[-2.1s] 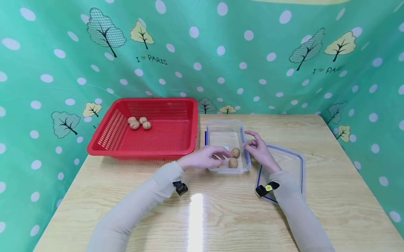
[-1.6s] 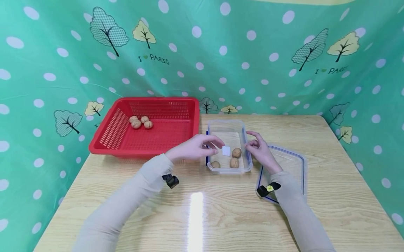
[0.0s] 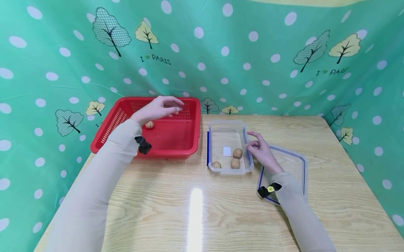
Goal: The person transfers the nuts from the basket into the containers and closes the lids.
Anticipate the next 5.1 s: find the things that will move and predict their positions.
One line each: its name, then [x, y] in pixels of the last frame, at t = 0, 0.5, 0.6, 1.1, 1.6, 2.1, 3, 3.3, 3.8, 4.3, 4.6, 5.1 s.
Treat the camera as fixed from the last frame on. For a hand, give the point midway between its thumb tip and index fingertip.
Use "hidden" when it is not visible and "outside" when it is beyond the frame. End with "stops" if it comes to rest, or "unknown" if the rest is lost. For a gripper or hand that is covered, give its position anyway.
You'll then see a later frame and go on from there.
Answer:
brown walnut: [150, 125] [150, 125] [150, 125] [150, 125] [150, 125] [150, 125] [173, 134] [179, 138] [189, 138] [188, 127] [186, 118] [186, 116]
left hand: [178, 109] [165, 104] [162, 102] [147, 99] [146, 110] [148, 117] [164, 131] [172, 134] [184, 137] [185, 128] [184, 119] [184, 116]

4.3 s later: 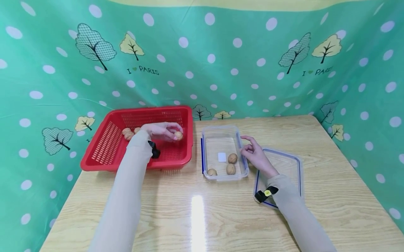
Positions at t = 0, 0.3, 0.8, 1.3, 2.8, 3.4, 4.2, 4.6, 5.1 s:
brown walnut: [179, 135] [176, 127] [176, 124] [186, 123] [218, 144] [224, 162] [222, 170] stops
left hand: [177, 136] [175, 127] [175, 125] [185, 123] [218, 145] [225, 163] [224, 168] [223, 164] [219, 159]

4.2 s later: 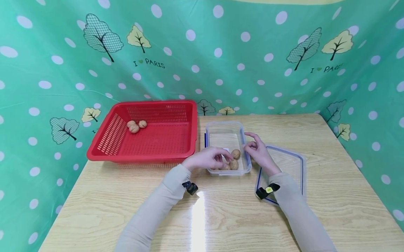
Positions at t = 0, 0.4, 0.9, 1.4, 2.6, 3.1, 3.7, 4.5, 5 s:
left hand: [228, 164] [227, 160] [223, 154] [199, 142] [153, 106] [144, 98] [138, 97] [130, 111] [132, 117]

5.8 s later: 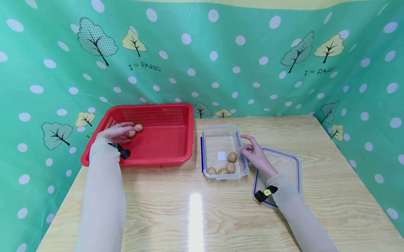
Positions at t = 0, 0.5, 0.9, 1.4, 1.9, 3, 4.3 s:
brown walnut: [131, 133] [133, 134] [131, 128] [133, 126] [140, 122] [169, 116] [203, 139]
left hand: [129, 127] [130, 131] [129, 127] [129, 123] [135, 119] [168, 114] [203, 139]

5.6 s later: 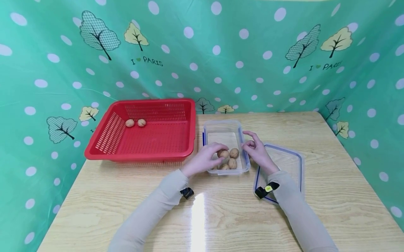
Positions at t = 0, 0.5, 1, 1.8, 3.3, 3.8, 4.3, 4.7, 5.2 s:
brown walnut: [223, 155] [219, 156] [215, 154] stops
left hand: [225, 155] [224, 158] [224, 149] [206, 128] [158, 109] [141, 99] [135, 105] [132, 108] [138, 115]

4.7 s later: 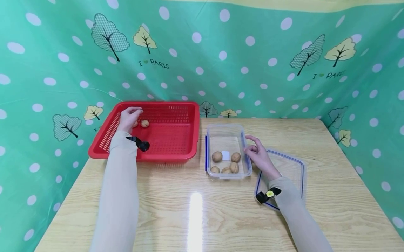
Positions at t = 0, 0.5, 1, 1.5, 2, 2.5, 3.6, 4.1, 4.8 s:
brown walnut: [145, 124] [145, 124] [147, 125] [148, 124] [150, 119] [145, 112] [166, 109] [176, 119] [185, 128]
left hand: [137, 109] [142, 116] [146, 120] [148, 120] [147, 116] [140, 108] [162, 106] [171, 116] [182, 126]

